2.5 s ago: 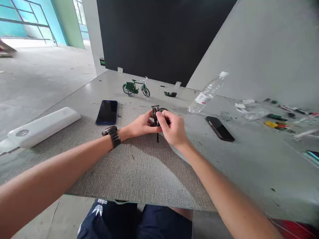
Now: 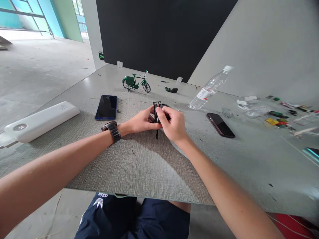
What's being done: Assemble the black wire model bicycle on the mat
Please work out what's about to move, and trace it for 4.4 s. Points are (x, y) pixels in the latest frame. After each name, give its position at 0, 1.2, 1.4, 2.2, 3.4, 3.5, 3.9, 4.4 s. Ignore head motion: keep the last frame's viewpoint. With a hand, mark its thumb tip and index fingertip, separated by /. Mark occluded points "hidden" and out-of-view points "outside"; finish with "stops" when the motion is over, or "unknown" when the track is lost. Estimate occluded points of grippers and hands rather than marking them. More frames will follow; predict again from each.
black model bicycle frame with rear wheel: (157, 115) (157, 111) (156, 109) (157, 111) (158, 103) stops
left hand: (163, 127)/(161, 116) (164, 126)/(160, 100) (164, 122)/(156, 96) (164, 127)/(160, 97) (154, 105)/(153, 102) (153, 102)/(151, 105) (153, 100)/(152, 106) (155, 105)/(152, 103)
right hand: (157, 108)/(167, 122) (161, 105)/(168, 122) (161, 105)/(168, 123) (161, 105)/(168, 117) (170, 97)/(171, 112) (171, 97)/(169, 113) (171, 98)/(168, 115) (170, 100)/(165, 115)

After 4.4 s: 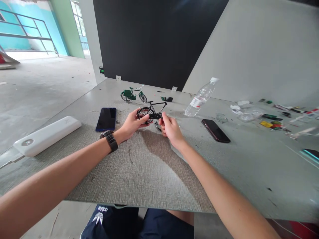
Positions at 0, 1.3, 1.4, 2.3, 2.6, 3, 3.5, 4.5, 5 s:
black model bicycle frame with rear wheel: (151, 113) (149, 113) (149, 113) (152, 117) (152, 118) (152, 116) (151, 119) (149, 123) (150, 132)
left hand: (150, 115)/(148, 113) (149, 114)/(147, 113) (148, 115)/(146, 113) (146, 111)/(149, 113) (150, 115)/(151, 116) (153, 122)/(151, 118) (154, 126)/(154, 120) (147, 112)/(148, 119) (151, 117)/(147, 127)
right hand: (163, 110)/(160, 124) (163, 125)/(164, 126) (168, 122)/(169, 124) (162, 123)/(163, 119) (162, 122)/(163, 121) (165, 120)/(163, 118) (162, 121)/(160, 117) (153, 130)/(155, 131) (155, 129)/(154, 129)

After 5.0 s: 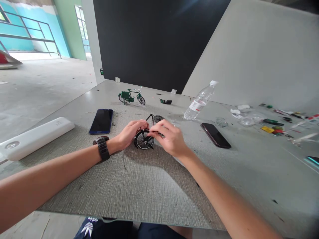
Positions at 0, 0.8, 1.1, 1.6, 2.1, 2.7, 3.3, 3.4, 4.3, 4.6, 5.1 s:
black model bicycle frame with rear wheel: (145, 135) (142, 130) (144, 135) (157, 132) (146, 122) (136, 117) (143, 119) (143, 119) (136, 116) stops
left hand: (147, 120)/(143, 130) (140, 117)/(138, 124) (146, 120)/(140, 129) (154, 129)/(153, 126) (143, 116)/(144, 115) (135, 113)/(136, 107) (140, 115)/(139, 114) (140, 115)/(139, 114) (135, 112)/(134, 111) (134, 115)/(136, 109) (135, 117)/(135, 107)
right hand: (150, 132)/(150, 132) (152, 130)/(155, 132) (151, 129)/(152, 126) (164, 118)/(166, 121) (157, 122)/(158, 120) (158, 122)/(157, 123) (149, 129)/(150, 131) (148, 129)/(150, 131) (154, 124)/(152, 126) (156, 123)/(154, 126) (159, 122)/(157, 124)

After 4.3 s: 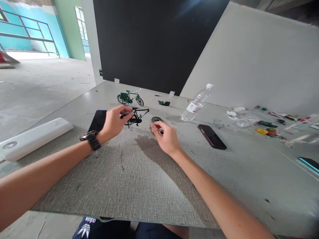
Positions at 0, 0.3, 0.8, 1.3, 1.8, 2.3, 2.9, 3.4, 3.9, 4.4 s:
black model bicycle frame with rear wheel: (135, 118) (134, 119) (134, 118) (143, 118) (143, 117) (132, 116) (131, 116) (140, 118) (145, 120) (134, 118)
left hand: (133, 113)/(132, 112) (133, 116)/(134, 110) (133, 118)/(134, 109) (139, 121)/(138, 114) (139, 121)/(137, 115) (130, 116)/(132, 109) (130, 119)/(130, 106) (138, 123)/(140, 110) (141, 126)/(145, 114) (132, 122)/(135, 109)
right hand: (151, 126)/(150, 127) (154, 124)/(152, 127) (156, 123)/(155, 125) (148, 130)/(150, 133) (149, 128)/(149, 133) (150, 128)/(150, 132) (157, 123)/(156, 126) (149, 129)/(150, 131) (149, 128)/(150, 135) (149, 128)/(149, 132)

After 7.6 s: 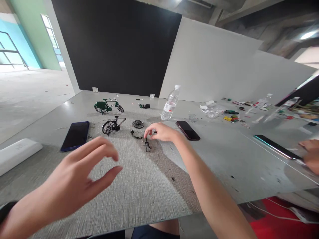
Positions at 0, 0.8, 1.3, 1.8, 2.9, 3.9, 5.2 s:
black model bicycle front fork: (147, 144) (137, 133) (131, 127) (125, 121) (126, 121) (128, 123) (130, 126)
curved black model mudguard: (136, 136) (136, 136) (136, 136) (140, 130) (136, 128) (135, 127) (136, 130)
left hand: (120, 164)/(121, 160) (138, 139)/(139, 133) (128, 126)/(132, 127) (125, 122)/(129, 121) (129, 124)/(130, 126) (130, 126)/(131, 127) (133, 130)/(130, 129)
right hand: (150, 138)/(144, 139) (141, 133)/(139, 134) (138, 125)/(138, 120) (138, 127)/(138, 128) (135, 125)/(136, 123) (133, 126)/(135, 124) (133, 127)/(133, 126)

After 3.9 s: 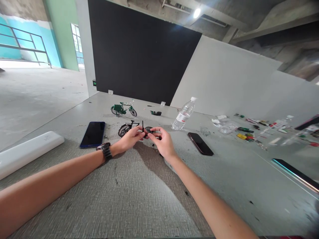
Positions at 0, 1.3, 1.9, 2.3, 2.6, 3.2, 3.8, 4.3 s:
right hand: (148, 133)/(150, 131) (148, 134)/(147, 133) (152, 130)/(148, 133) (157, 132)/(153, 134) (156, 136)/(151, 136) (154, 139)/(149, 138) stops

